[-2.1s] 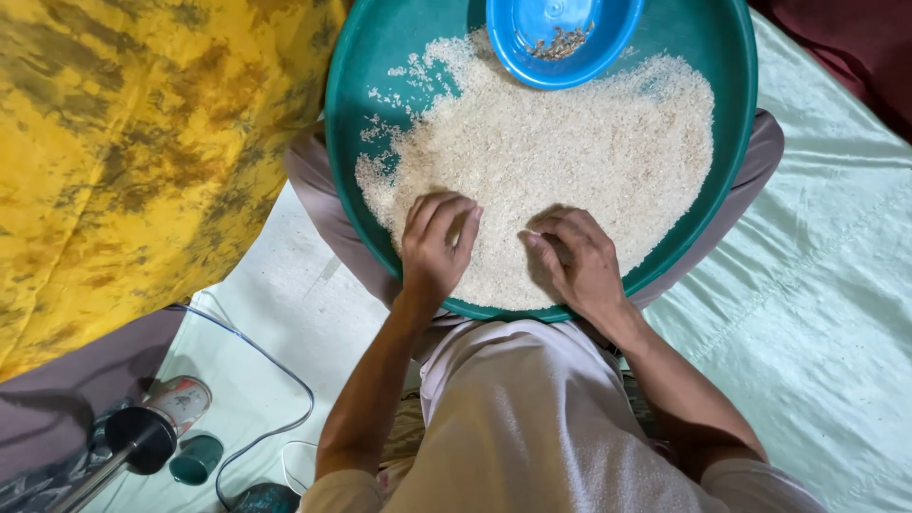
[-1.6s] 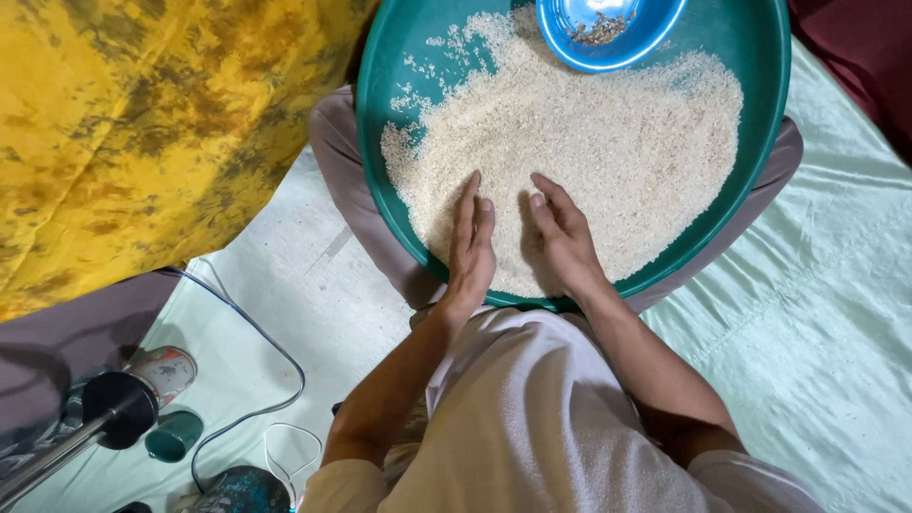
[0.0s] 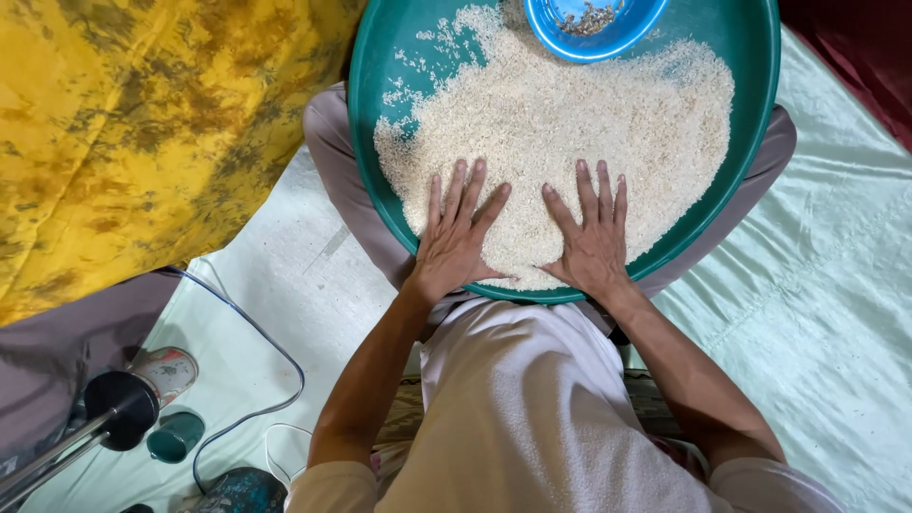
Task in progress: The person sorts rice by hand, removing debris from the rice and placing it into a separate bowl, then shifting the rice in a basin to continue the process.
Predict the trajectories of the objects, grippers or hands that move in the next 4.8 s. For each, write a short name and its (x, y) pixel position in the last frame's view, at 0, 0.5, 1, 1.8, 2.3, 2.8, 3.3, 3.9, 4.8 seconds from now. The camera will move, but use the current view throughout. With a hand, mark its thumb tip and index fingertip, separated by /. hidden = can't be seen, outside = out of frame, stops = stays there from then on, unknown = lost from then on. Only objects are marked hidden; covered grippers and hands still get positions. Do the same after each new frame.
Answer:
left hand: (507, 276)/(510, 182) (465, 191)/(522, 125) (479, 197)/(503, 152) (553, 260)/(544, 193) (552, 259)/(543, 193) (552, 258)/(542, 193) (553, 255)/(543, 192) (559, 250)/(563, 237) (553, 233)/(553, 228)
right hand: (522, 263)/(544, 185) (565, 209)/(548, 126) (583, 197)/(574, 147) (566, 240)/(570, 229) (564, 239)/(568, 230) (563, 236)/(569, 231) (568, 234)/(573, 234) (567, 252)/(568, 250) (559, 235)/(557, 238)

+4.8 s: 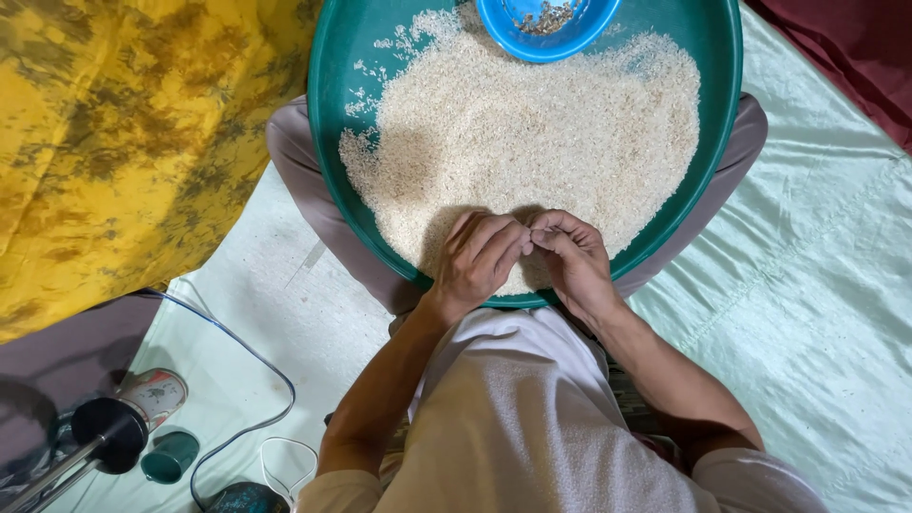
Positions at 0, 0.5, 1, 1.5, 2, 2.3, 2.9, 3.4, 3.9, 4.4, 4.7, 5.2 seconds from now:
left hand: (526, 234)/(526, 228) (547, 95)/(548, 84) (537, 123)/(529, 112) (533, 170)/(521, 140) (527, 172)/(520, 161) (524, 168)/(518, 161) (517, 163)/(515, 161) (516, 160)/(516, 160) (500, 154)/(509, 153) (503, 150)/(509, 151) stops
right hand: (533, 235)/(532, 237) (576, 188)/(576, 188) (577, 167)/(577, 163) (548, 136)/(540, 130) (543, 139)/(536, 130) (540, 141)/(536, 135) (543, 141)/(537, 131) (545, 134)/(536, 133) (532, 154)/(525, 150) (506, 152)/(510, 150) (514, 156)/(513, 160) (537, 124)/(531, 124)

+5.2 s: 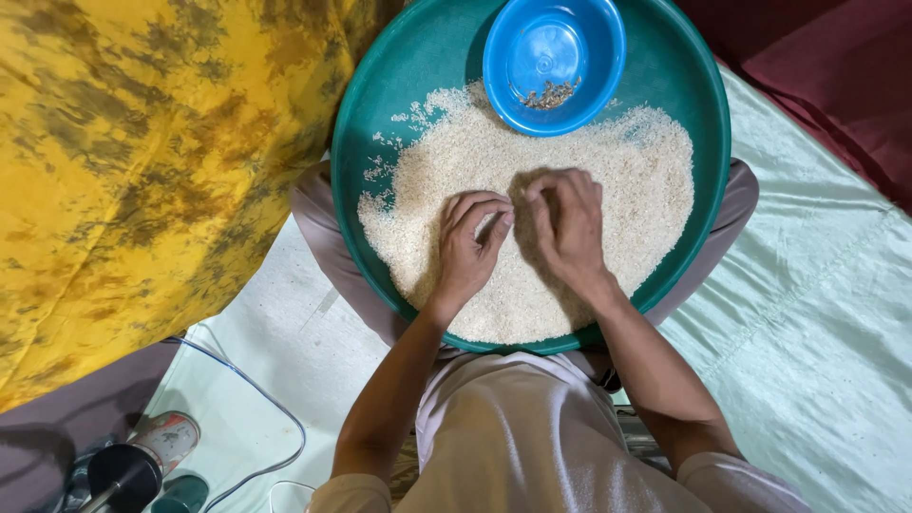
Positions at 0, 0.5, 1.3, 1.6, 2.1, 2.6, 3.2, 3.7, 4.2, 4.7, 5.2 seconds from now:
left hand: (508, 213)/(511, 209) (521, 218)/(514, 200) (525, 222)/(521, 198) (497, 213)/(494, 201) (481, 209)/(472, 182) (469, 204)/(433, 171) (480, 190)/(458, 187) (494, 204)/(479, 189) (480, 241)/(447, 209) (477, 215)/(477, 205) (476, 219)/(478, 211)
right hand: (532, 190)/(527, 189) (564, 145)/(564, 146) (527, 220)/(530, 204) (545, 224)/(548, 211) (580, 212)/(573, 193) (558, 204)/(577, 174) (568, 187)/(564, 190) (545, 219)/(542, 206) (576, 240)/(596, 221) (542, 242)/(563, 221) (542, 239)/(561, 220)

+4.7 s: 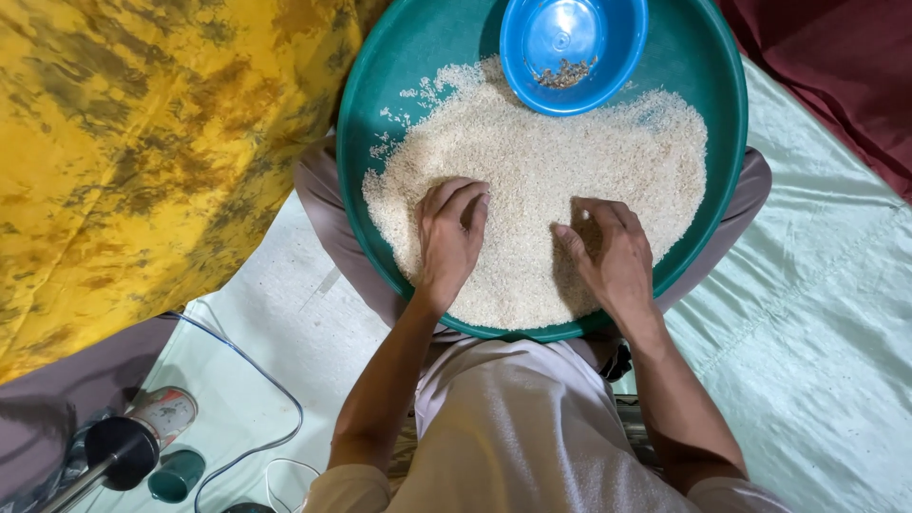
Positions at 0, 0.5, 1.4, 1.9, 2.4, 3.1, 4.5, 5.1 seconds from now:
left hand: (489, 197)/(489, 186) (487, 200)/(490, 192) (483, 219)/(487, 217) (486, 219)/(494, 220) (504, 219)/(508, 219) (522, 231)/(527, 225) (543, 179)/(546, 174) (526, 118)/(522, 136)
right hand: (556, 226)/(578, 206) (556, 223)/(576, 204) (536, 229)/(545, 206) (526, 241)/(531, 215) (525, 247)/(530, 218) (529, 237)/(525, 236) (558, 178)/(550, 182) (608, 130)/(607, 138)

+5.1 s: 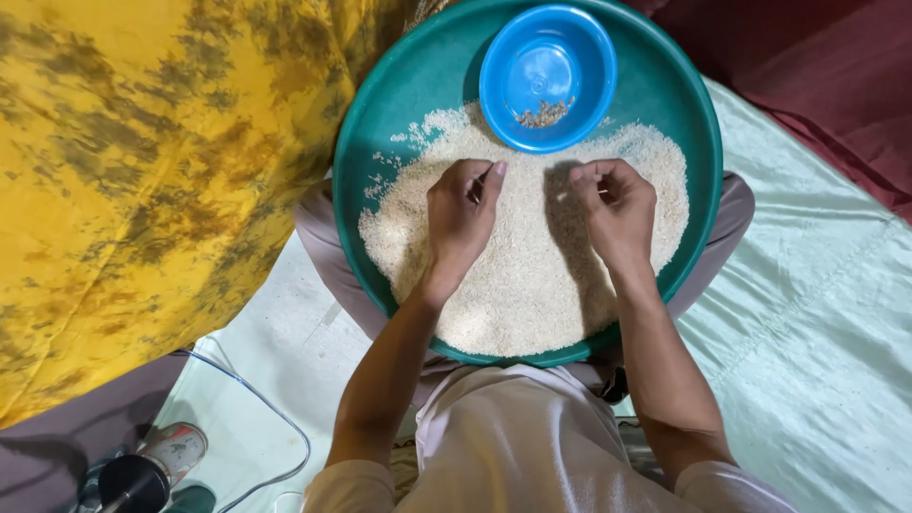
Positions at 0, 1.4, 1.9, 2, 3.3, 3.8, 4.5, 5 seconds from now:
left hand: (498, 164)/(497, 179) (489, 244)/(489, 239) (478, 254)/(482, 230) (466, 257)/(464, 234) (489, 264)/(452, 233) (540, 311)/(530, 301) (536, 302)/(531, 302) (529, 301)/(528, 299)
right hand: (575, 172)/(576, 178) (585, 222)/(579, 226) (578, 251)/(567, 238) (598, 252)/(592, 241) (560, 236)/(551, 242) (543, 268)/(550, 249) (563, 286)/(567, 264) (562, 288)/(565, 266)

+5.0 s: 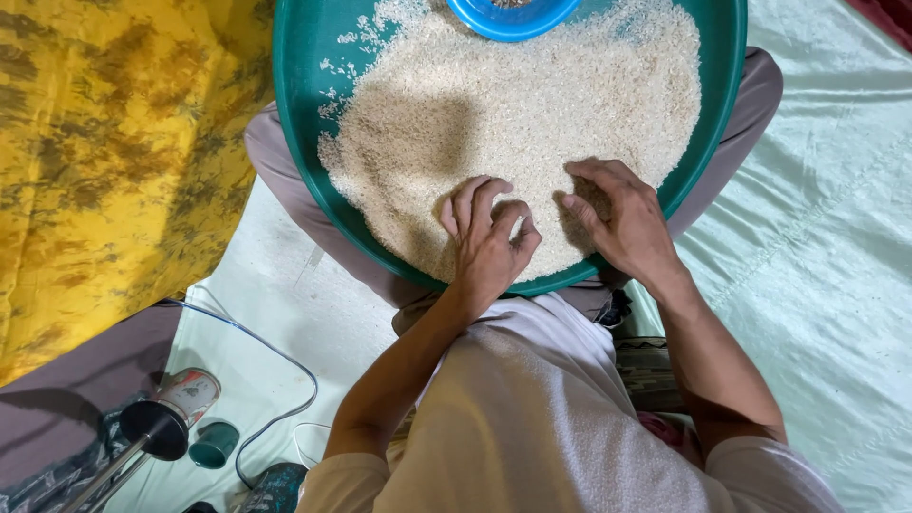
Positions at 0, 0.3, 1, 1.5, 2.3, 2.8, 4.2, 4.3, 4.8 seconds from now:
left hand: (527, 215)/(525, 213) (523, 217)/(524, 215) (526, 206)/(528, 200) (510, 162)/(504, 148) (470, 165)/(447, 125) (456, 175)/(427, 149) (476, 166)/(471, 141) (478, 175)/(465, 143) (466, 113)/(446, 87)
right hand: (563, 196)/(567, 171) (551, 205)/(547, 189) (533, 211)/(532, 214) (556, 119)/(549, 130) (581, 169)/(589, 155) (554, 148)/(573, 147) (516, 179)/(525, 151) (526, 189)/(541, 156) (532, 127)/(561, 86)

